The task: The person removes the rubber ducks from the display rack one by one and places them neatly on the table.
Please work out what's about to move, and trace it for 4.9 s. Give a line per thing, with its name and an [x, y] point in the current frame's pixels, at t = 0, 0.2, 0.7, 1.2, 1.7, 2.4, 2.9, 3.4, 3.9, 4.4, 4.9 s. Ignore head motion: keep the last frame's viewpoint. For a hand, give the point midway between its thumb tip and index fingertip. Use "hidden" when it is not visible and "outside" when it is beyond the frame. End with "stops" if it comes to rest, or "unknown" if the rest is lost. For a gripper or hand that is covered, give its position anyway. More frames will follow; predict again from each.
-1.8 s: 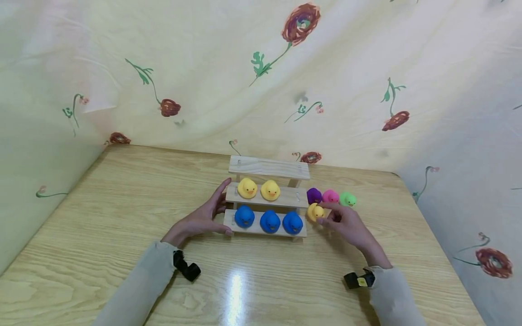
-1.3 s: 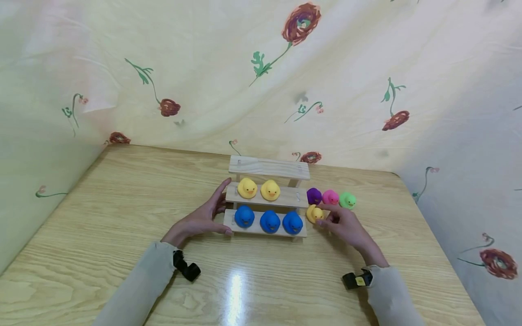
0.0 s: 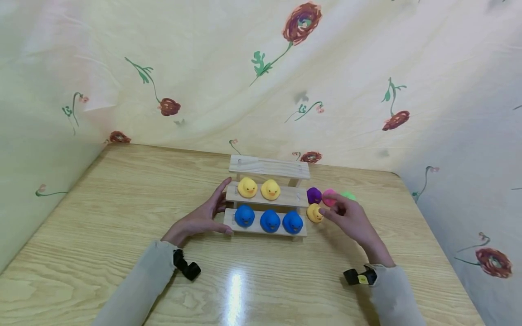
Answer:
yellow rubber duck: [270, 189] [270, 189] [270, 189] [270, 189] [270, 189] [271, 189] [272, 189] [285, 190] [298, 192] [313, 194] [327, 198]
right hand: [328, 204] [326, 201] [313, 191] [295, 188] [283, 188] [278, 190] [281, 189] [293, 190] [307, 192] [323, 195] [336, 198]

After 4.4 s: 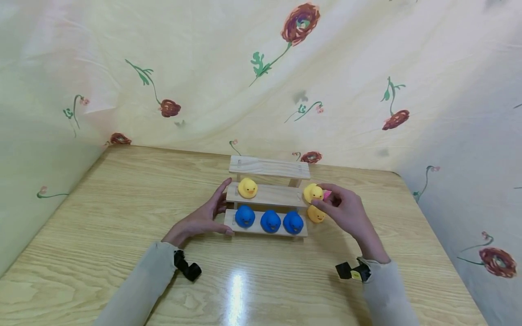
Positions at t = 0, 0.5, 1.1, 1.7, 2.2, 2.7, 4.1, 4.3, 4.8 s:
yellow rubber duck: [313, 194] [327, 198] [337, 208] [334, 214] [333, 216] [333, 216] hidden [334, 217] [334, 217]
right hand: [323, 195] [337, 198] [347, 208] [344, 214] [343, 216] [345, 215] [292, 182] [282, 181] [262, 186]

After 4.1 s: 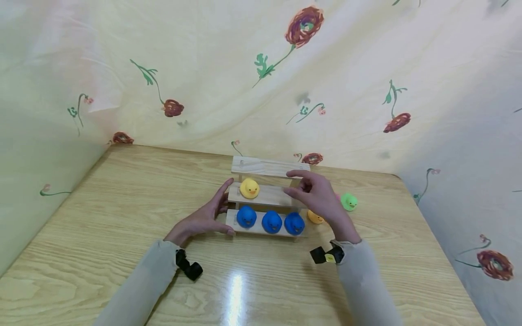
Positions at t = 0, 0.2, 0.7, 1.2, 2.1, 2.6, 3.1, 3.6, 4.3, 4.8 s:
yellow rubber duck: [250, 188] [250, 188] [250, 188] [249, 189] [264, 189] [278, 191] [293, 193] [311, 194] [341, 202] [353, 210]
right hand: [293, 183] [284, 182] [264, 187] [258, 189] [273, 189] [288, 191] [303, 194] [322, 196] [351, 202] [364, 210]

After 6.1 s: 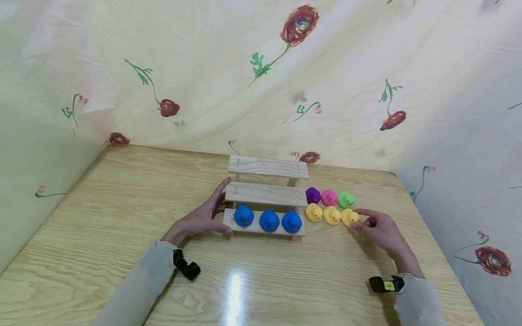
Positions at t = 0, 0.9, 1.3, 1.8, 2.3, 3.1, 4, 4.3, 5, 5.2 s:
blue rubber duck: [291, 222] [291, 222] [291, 222] [291, 222] [292, 222] [298, 221] [318, 226] [319, 230] stops
right hand: [361, 218] [348, 210] [325, 213] [305, 223] [302, 225] [308, 225] [327, 229] [328, 232] stops

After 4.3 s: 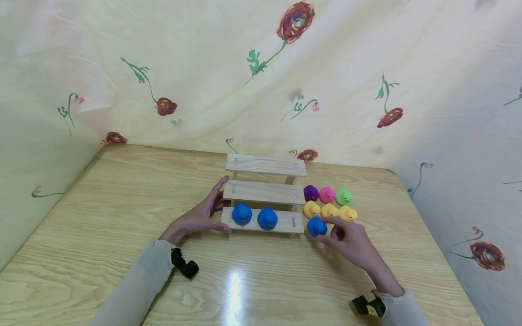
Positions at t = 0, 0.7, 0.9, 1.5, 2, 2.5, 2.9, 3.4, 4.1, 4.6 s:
right hand: [326, 229] [325, 232] [325, 232] [325, 232] [322, 222] [301, 215] [286, 214] [276, 220] stops

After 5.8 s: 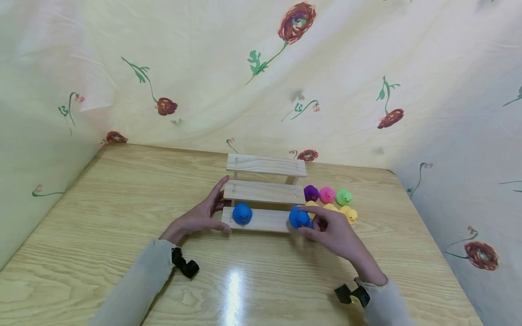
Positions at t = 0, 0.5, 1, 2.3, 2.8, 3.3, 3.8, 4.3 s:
blue rubber duck: [299, 218] [317, 221] [331, 227] [334, 233] [334, 233] [332, 235] [332, 235] hidden
right hand: [307, 222] [326, 223] [340, 229] [343, 234] [344, 233] [345, 227] [328, 218] [308, 211]

